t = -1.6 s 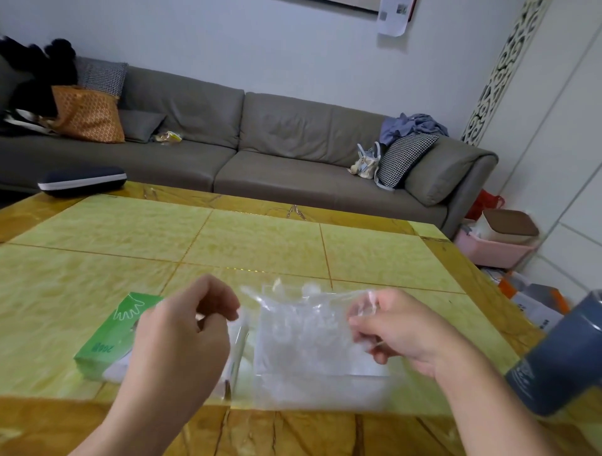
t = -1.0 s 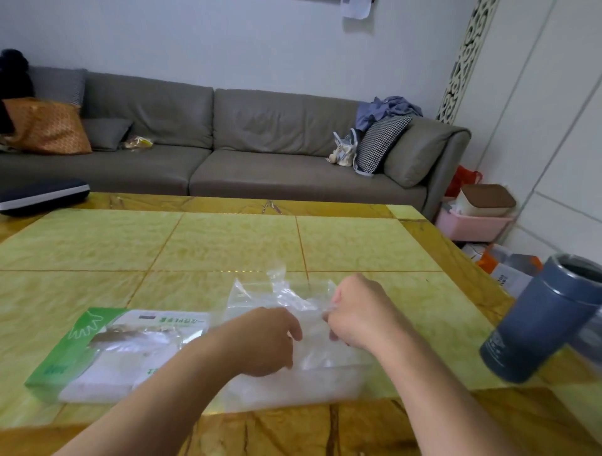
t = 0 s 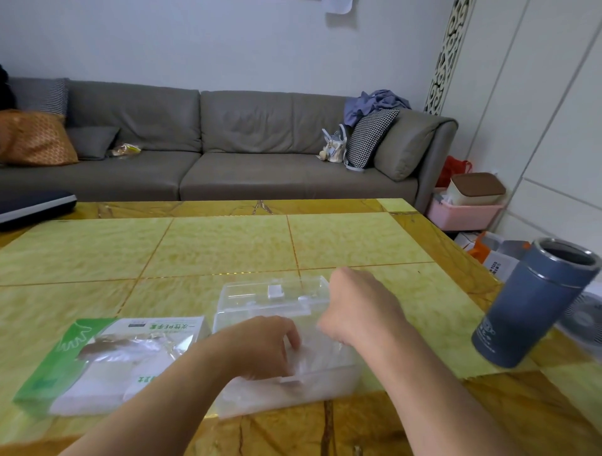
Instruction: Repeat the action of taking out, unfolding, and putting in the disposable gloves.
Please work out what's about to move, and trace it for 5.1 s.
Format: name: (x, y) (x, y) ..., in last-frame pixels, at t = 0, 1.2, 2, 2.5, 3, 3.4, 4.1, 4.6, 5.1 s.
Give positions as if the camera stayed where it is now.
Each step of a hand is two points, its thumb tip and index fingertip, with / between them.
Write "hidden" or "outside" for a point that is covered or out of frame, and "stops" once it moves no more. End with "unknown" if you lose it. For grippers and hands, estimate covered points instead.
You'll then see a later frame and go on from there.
clear disposable glove: (315, 355) (285, 363) (278, 365) hidden hidden hidden hidden hidden hidden
clear disposable glove: hidden hidden hidden (143, 350) (136, 348) (136, 349) (127, 310) (153, 312) (212, 310)
left hand: (289, 372)/(301, 349) (270, 367)/(261, 357) (259, 323)/(268, 331) (115, 346)/(130, 343) (113, 319)/(117, 327) (118, 321)/(120, 328) (87, 282)/(114, 293) (113, 289)/(133, 291) (161, 325)/(175, 307)
right hand: (350, 312)/(345, 308) (304, 363)/(312, 364) (309, 343)/(306, 348) (170, 397)/(144, 361) (159, 420)/(119, 377) (163, 422)/(123, 389) (143, 384)/(140, 366) (158, 312)/(171, 285) (255, 291)/(241, 296)

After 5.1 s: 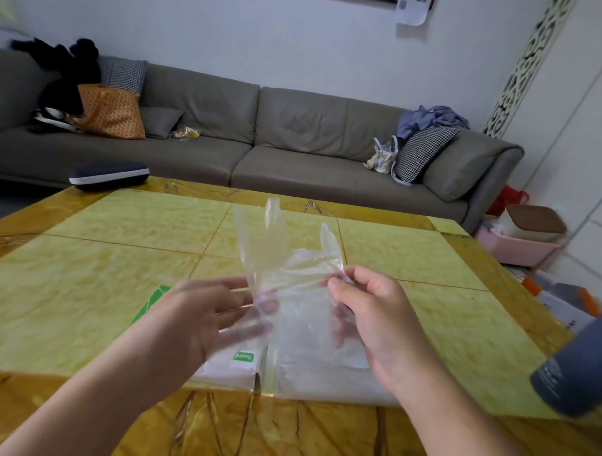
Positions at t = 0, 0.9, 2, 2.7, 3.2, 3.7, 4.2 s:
clear disposable glove: (296, 296) (339, 320) (370, 353) (349, 363) (340, 355) (340, 363) hidden
left hand: (259, 301)/(262, 287) (308, 300)/(319, 298) (341, 364)/(351, 351) (335, 339)/(340, 344) (326, 363)/(339, 349) (338, 340)/(342, 333) (204, 316)/(212, 317)
right hand: (335, 286)/(323, 288) (375, 310)/(375, 321) (411, 310)/(404, 314) (350, 354)/(358, 357) (351, 374)/(353, 369) (362, 352)/(352, 344) (291, 350)/(269, 335)

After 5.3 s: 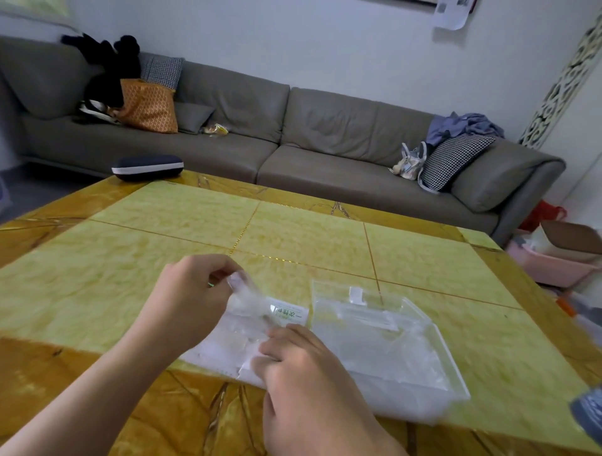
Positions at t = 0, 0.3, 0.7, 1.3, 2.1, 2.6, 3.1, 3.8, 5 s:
clear disposable glove: (248, 301) (271, 333) (244, 314) (259, 304) (327, 340) (334, 341) (365, 318) (394, 352) (376, 370)
left hand: (229, 276)/(248, 283) (256, 306)/(271, 320) (250, 253)/(264, 263) (240, 259)/(255, 260) (288, 301)/(301, 304) (299, 304)/(302, 315) (278, 274)/(287, 271) (370, 358)/(375, 351) (361, 350)/(363, 355)
right hand: (275, 400)/(266, 393) (288, 391)/(273, 377) (279, 409)/(254, 386) (290, 313)/(279, 301) (341, 308)/(348, 322) (343, 310)/(348, 316) (414, 295)/(416, 306) (411, 319)/(424, 336) (377, 379)/(371, 374)

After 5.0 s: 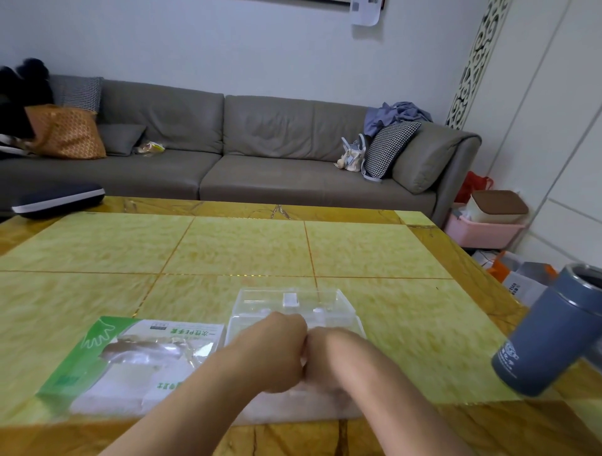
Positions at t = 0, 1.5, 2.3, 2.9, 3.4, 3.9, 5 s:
clear disposable glove: hidden (159, 355) (145, 338) (153, 342) (148, 306) (215, 306) (298, 337)
left hand: (285, 355)/(290, 359) (146, 339)/(145, 350) (122, 305)/(127, 313) (121, 311)/(140, 318) (93, 268)/(111, 280) (165, 299)/(180, 288) (252, 298)/(265, 295)
right hand: (305, 381)/(302, 377) (185, 453)/(171, 420) (184, 431)/(167, 409) (216, 415)/(175, 381) (175, 400)/(158, 381) (260, 297)/(255, 299) (333, 308)/(336, 321)

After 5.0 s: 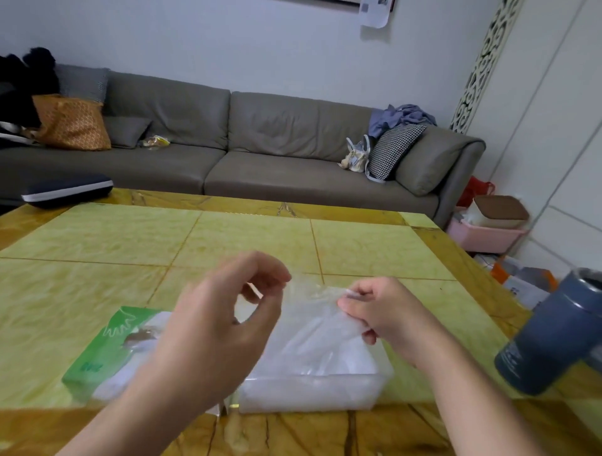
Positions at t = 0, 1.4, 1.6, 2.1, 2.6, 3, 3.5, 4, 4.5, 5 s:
clear disposable glove: (310, 331) (309, 360) (311, 359) hidden hidden hidden hidden hidden hidden hidden
clear disposable glove: hidden hidden hidden hidden (183, 342) (175, 342) (171, 329) (177, 330) (165, 323) (118, 308)
left hand: (277, 289)/(289, 287) (289, 369)/(296, 356) (288, 370)/(299, 361) (182, 307)/(192, 311) (174, 330)/(171, 339) (177, 332)/(169, 333) (152, 299)/(168, 307) (168, 290)/(179, 307) (146, 281)/(162, 290) (101, 252)/(115, 271)
right hand: (345, 303)/(348, 316) (323, 372)/(325, 368) (325, 366)/(320, 347) (311, 320)/(293, 309) (197, 429)/(177, 418) (197, 440)/(168, 424) (206, 445)/(182, 423) (212, 402)/(175, 372) (207, 414)/(166, 374) (205, 410)/(175, 383)

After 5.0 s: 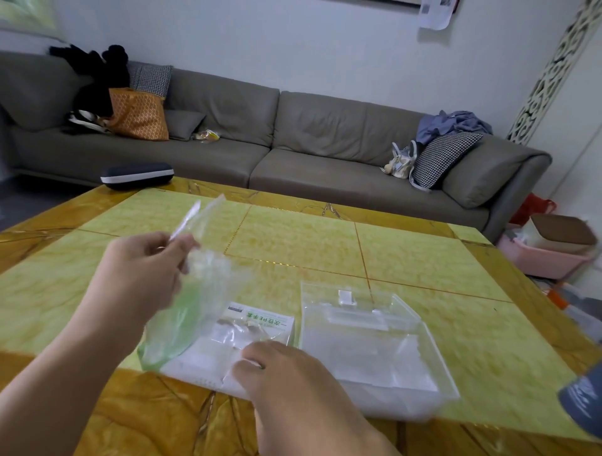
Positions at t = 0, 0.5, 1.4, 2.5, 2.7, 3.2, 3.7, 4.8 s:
clear disposable glove: (196, 287) (273, 304) (355, 347) (374, 378) (363, 380) (364, 370) (366, 373) hidden
left hand: (186, 234)/(195, 253) (245, 265)/(268, 277) (347, 313)/(377, 309) (361, 376)/(363, 376) (356, 366)/(353, 371) (344, 376)/(349, 363) (350, 351)/(357, 356) (228, 307)/(234, 314)
right hand: (267, 393)/(239, 364) (283, 311)/(288, 307) (399, 311)/(393, 310) (401, 353)/(393, 361) (375, 369)/(372, 374) (380, 369)/(376, 368) (368, 379)/(376, 384) (267, 399)/(247, 383)

